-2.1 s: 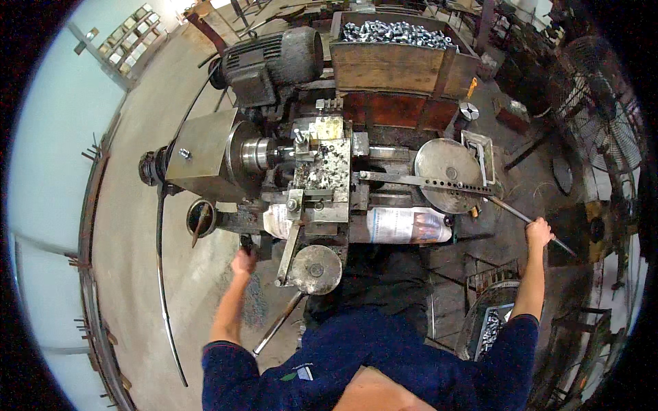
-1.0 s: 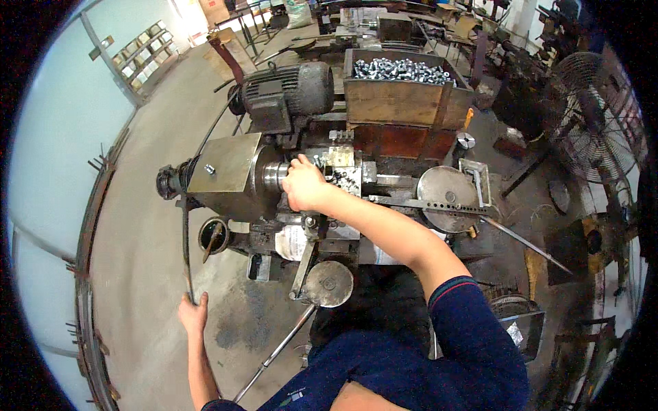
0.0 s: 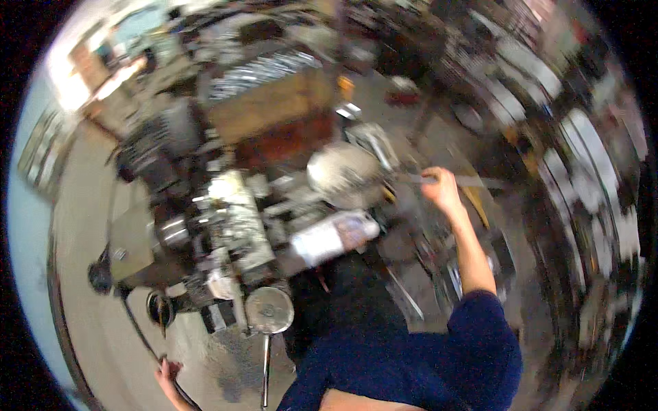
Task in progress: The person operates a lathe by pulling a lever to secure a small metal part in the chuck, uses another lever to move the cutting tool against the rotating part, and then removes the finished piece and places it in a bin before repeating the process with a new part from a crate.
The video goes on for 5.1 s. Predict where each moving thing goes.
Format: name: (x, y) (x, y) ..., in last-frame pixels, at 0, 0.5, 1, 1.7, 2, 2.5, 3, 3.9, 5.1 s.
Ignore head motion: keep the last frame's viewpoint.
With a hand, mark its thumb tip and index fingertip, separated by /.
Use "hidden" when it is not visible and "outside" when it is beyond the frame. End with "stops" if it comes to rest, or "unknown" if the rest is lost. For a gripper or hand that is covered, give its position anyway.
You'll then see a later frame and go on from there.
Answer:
long curved chuck lever: (151, 349) (136, 343) (138, 343) (155, 363) (153, 359) (153, 361) (159, 369) (148, 378) (148, 378)
steel feed lever: (452, 181) (452, 181) (452, 181) (452, 181) (452, 181) (452, 181) (452, 181) (452, 181) (417, 237)
small metal part: hidden hidden hidden (336, 220) (228, 220) (206, 215) (196, 216) (202, 221) (202, 221)
left hand: (162, 361)/(167, 361) (156, 347)/(159, 344) (154, 351)/(157, 347) (166, 364)/(169, 363) (168, 363)/(170, 361) (170, 364)/(171, 363) (178, 382)/(166, 380) (215, 335)/(205, 329) (215, 347)/(211, 344)
right hand: (422, 188)/(423, 167) (478, 268)/(482, 269) (472, 270)/(479, 268) (348, 231)/(333, 234) (223, 238)/(213, 242) (199, 240)/(201, 229) (179, 240)/(181, 231) (359, 182)/(353, 173) (431, 263)/(436, 251)

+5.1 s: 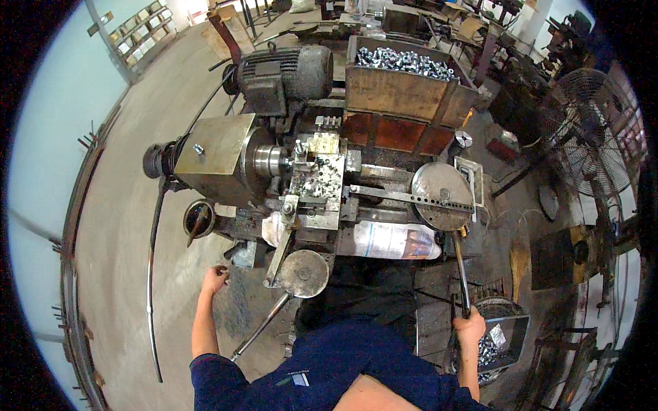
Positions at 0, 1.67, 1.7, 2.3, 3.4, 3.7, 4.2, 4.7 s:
long curved chuck lever: (150, 267) (150, 267) (142, 266) (162, 249) (162, 232) (163, 236) (164, 238) (172, 275)
steel feed lever: (464, 288) (515, 246) stops
small metal part: (289, 161) hidden hidden (334, 130) hidden hidden hidden hidden
small metal part: hidden hidden hidden hidden hidden hidden (489, 335) (387, 234)
left hand: (227, 275)/(225, 270) (144, 259)/(138, 258) (152, 264)/(144, 265) (175, 267)/(175, 262) (174, 248)/(177, 246) (174, 253)/(175, 250) (176, 263)/(167, 254) (316, 219)/(322, 217)
right hand: (459, 318)/(469, 310) (284, 186)/(280, 172) (284, 187)/(282, 174) (333, 147)/(337, 136) (491, 348)/(494, 346) (481, 340)/(486, 341) (495, 338)/(494, 337) (416, 273)/(401, 247)

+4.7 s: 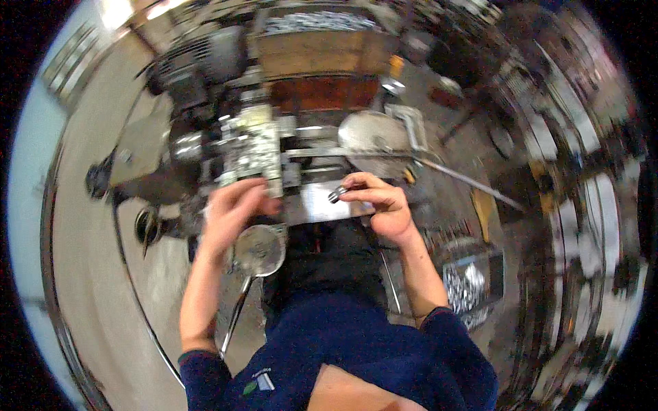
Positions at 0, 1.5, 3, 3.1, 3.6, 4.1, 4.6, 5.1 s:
long curved chuck lever: (134, 288) (135, 285) (119, 296) (119, 296) (119, 296) (119, 296) (119, 296) (113, 264)
steel feed lever: (473, 183) (473, 183) (464, 199) (454, 216) (427, 235) (468, 189) (472, 181) (475, 181)
small metal part: (336, 194) (226, 141) (220, 147) stops
left hand: (256, 190)/(263, 187) (152, 301)/(144, 301) (190, 284)/(185, 279) (195, 296)/(191, 292) (198, 285)/(195, 280) (192, 255)/(183, 252) (200, 259)/(191, 255) (115, 262)/(111, 257)
right hand: (371, 221)/(349, 199) (214, 158)/(219, 151) (465, 213)/(473, 206) (456, 232)/(465, 225) (430, 262)/(438, 255) (471, 195)/(477, 189) (457, 188)/(468, 170) (245, 158)/(233, 141)

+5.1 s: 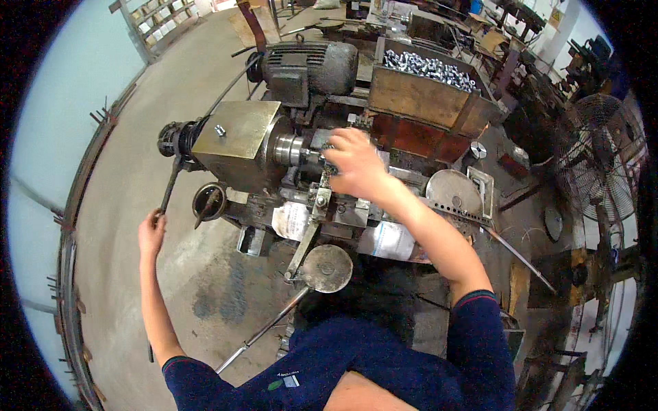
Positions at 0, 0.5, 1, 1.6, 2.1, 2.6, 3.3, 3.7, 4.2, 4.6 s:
long curved chuck lever: (160, 218) (176, 232) (178, 228) (190, 213) (186, 210) (171, 208) (182, 224) (180, 230) (179, 251) (165, 252)
small metal part: hidden hidden hidden hidden hidden hidden (495, 357) (441, 218) (320, 148) (321, 144)
left hand: (165, 219)/(162, 212) (184, 249)/(179, 250) (186, 242)/(187, 241) (197, 254)/(204, 246) (192, 231)/(197, 227) (181, 223)/(184, 222) (188, 235)/(192, 232) (191, 243)/(181, 235) (191, 275)/(179, 269) (164, 271)/(160, 265)
right hand: (343, 178)/(337, 159) (321, 171)/(324, 160) (429, 129)/(430, 99) (502, 339)/(505, 334) (485, 350)/(489, 355) (480, 354)/(484, 354) (502, 349)/(500, 353) (453, 248)/(443, 228) (318, 171)/(319, 161) (308, 158)/(311, 152)

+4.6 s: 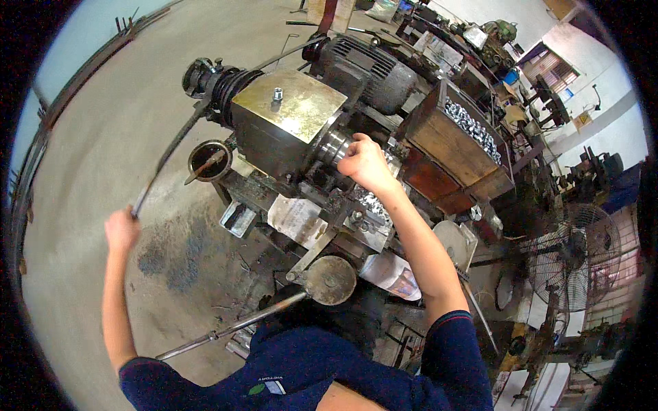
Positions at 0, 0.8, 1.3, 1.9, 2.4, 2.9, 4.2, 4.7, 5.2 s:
long curved chuck lever: (142, 198) (138, 192) (138, 192) (138, 192) (138, 192) (138, 192) (163, 174) (152, 153) (167, 139)
steel feed lever: (481, 315) (481, 315) (467, 320) (429, 332) (475, 314) (481, 317) stops
lathe tool carriage: (372, 211) (372, 211) (355, 195) (363, 195) (368, 200) (375, 199) stops
small metal part: (350, 151) (334, 156) (334, 156) (334, 156) (334, 156) (334, 156) hidden hidden hidden
left hand: (133, 219)/(129, 210) (216, 222)/(218, 211) (199, 230)/(197, 221) (206, 231)/(204, 225) (233, 213)/(221, 208) (229, 223)/(221, 211) (165, 197)/(165, 195) (153, 176)/(156, 177) (176, 170)/(176, 170)
right hand: (346, 163)/(349, 158) (451, 272)/(452, 259) (465, 325)/(470, 323) (417, 353)/(423, 353) (474, 318)/(479, 315) (459, 313)/(478, 303) (479, 167)/(489, 147) (471, 346)/(475, 341) (415, 386)/(417, 389)

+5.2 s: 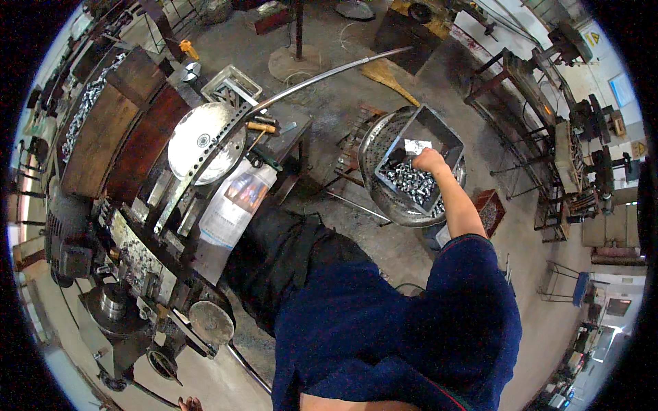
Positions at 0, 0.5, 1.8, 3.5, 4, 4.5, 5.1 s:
long curved chuck lever: (159, 398) (180, 406) outside stops
small metal part: hidden hidden (144, 320) (221, 228) (234, 219) (191, 242) (121, 289)
left hand: (177, 392)/(178, 389) (188, 404)/(176, 406) (137, 329)/(130, 301) (380, 349)/(384, 346) (337, 337)/(342, 334) (294, 321)/(294, 321) (275, 381)/(266, 365)
right hand: (416, 163)/(421, 159) (412, 139)/(415, 138) (185, 325)/(154, 327) (246, 227)/(231, 228) (258, 226)/(243, 223) (220, 250)/(201, 246) (136, 284)/(130, 278)

